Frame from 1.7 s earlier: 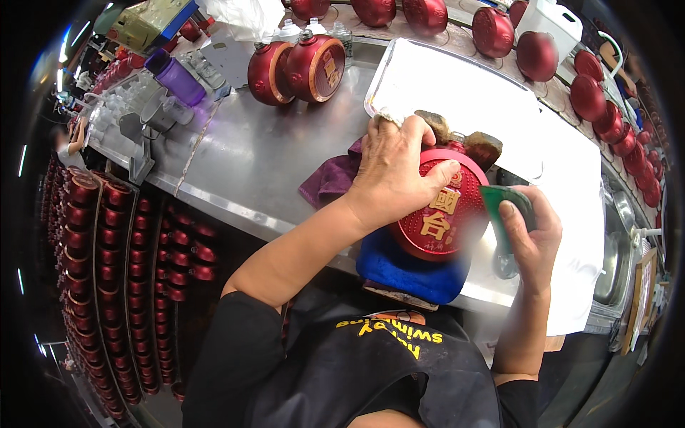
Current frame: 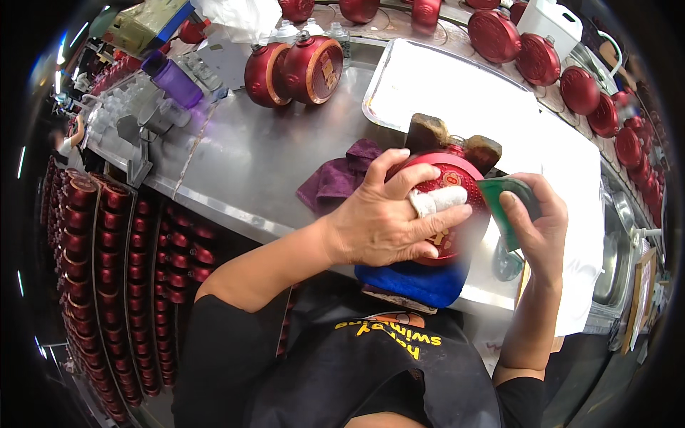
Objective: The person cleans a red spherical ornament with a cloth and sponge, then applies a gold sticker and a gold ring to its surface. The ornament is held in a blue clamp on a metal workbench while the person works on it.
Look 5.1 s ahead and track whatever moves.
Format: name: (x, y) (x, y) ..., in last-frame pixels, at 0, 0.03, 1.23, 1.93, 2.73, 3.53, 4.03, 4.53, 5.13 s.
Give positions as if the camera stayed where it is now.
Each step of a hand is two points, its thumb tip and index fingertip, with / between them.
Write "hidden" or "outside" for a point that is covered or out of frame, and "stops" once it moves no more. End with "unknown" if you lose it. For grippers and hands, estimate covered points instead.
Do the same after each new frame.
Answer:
green plastic scraper: (506, 203) (503, 202) (470, 161) (511, 176) stops
white protective paper sheet: (576, 219) (576, 219) (576, 219) (576, 219) (552, 250) (551, 248) (550, 246) (552, 247) (538, 249)
left hand: (441, 255)/(457, 207) (440, 258)/(456, 211) (417, 252)/(381, 184) (420, 273)/(416, 236) (532, 321)/(536, 310) (571, 322)/(571, 313) (588, 315)/(587, 304) (590, 311)/(587, 306) (600, 251)/(598, 243)
right hand: (503, 198)/(505, 185) (498, 196)/(500, 183) (433, 209)/(428, 194) (563, 290)/(562, 269) (585, 319)/(587, 313) (578, 322)/(578, 321) (585, 316)/(582, 314) (585, 316)/(583, 314) (580, 323)/(583, 322)

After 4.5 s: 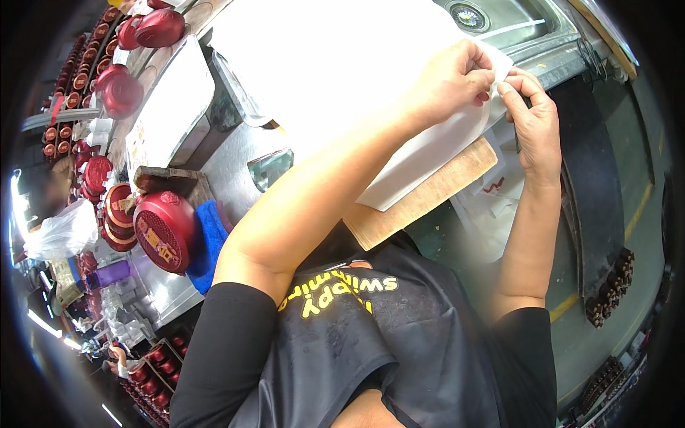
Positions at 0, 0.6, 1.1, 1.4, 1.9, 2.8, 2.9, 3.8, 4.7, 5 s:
white protective paper sheet: (359, 77) (367, 89) (279, 11) outside outside hidden (628, 135) hidden hidden hidden
gold ring decal: hidden hidden hidden hidden outside outside outside outside outside (215, 36)
left hand: (494, 74)/(486, 72) (405, 7)/(400, 4) (353, 46)/(355, 28) (297, 3)/outside outside (574, 128)/(592, 115) (582, 195)/(597, 173) (158, 316)/(154, 299) (161, 265)/(156, 242) (167, 258)/(161, 233)
right hand: (499, 85)/(495, 86) (514, 97)/(520, 92) (533, 117)/(536, 101) (533, 118)/(534, 101) (525, 120)/(524, 104) (568, 182)/(578, 127) (586, 195)/(590, 161) outside outside outside

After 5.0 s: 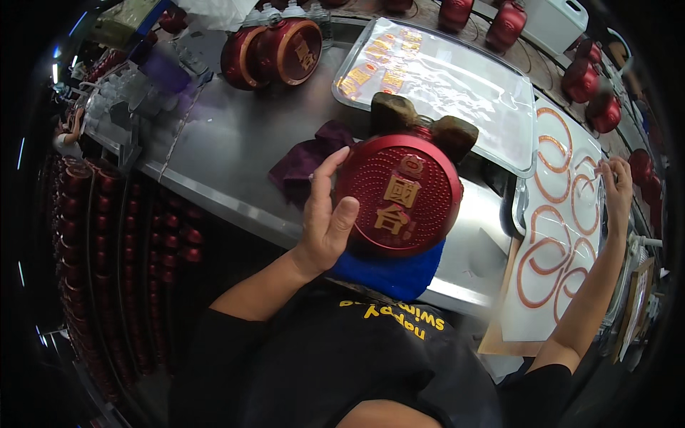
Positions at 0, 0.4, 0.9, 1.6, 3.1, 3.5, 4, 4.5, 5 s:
gold ring decal: (585, 182) (334, 313) (359, 242) (392, 179) (390, 176) (388, 176) (375, 177) (351, 175) (333, 177)
left hand: (352, 200)/(344, 151) (417, 200)/(423, 119) (395, 189)/(403, 192) (396, 137)/(379, 140) (394, 138)/(378, 139) (395, 139)/(378, 140) (385, 141)/(369, 145) (390, 146)/(378, 148) (368, 172)/(374, 145)
right hand: (604, 164)/(607, 169) (552, 220)/(559, 222) (473, 211)/(483, 215) (460, 169)/(464, 151) (439, 183)/(442, 153) (437, 184)/(437, 150) (436, 186)/(436, 147) (423, 180)/(421, 144) (425, 179)/(425, 142)

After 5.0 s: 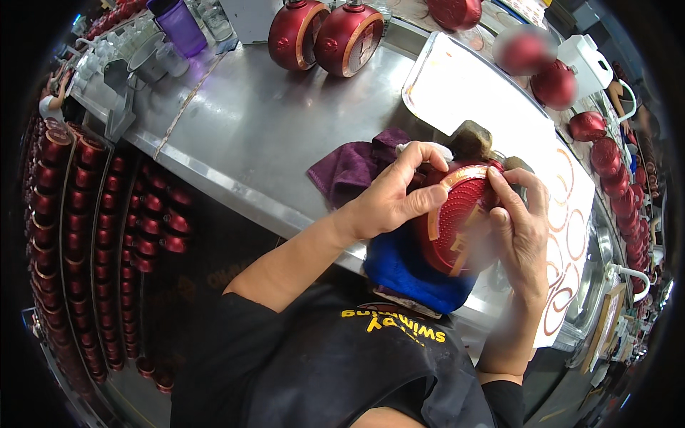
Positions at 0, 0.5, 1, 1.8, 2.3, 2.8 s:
left hand: (445, 195)/(443, 166) (443, 212)/(443, 166) (461, 170)/(448, 167) (443, 216)/(443, 164) (459, 242)/(472, 166) (483, 224)/(492, 172)
right hand: (488, 208)/(491, 175) (488, 205)/(492, 173) (487, 205)/(490, 176) (493, 199)/(492, 169) (513, 218)/(517, 181) (505, 228)/(513, 199)

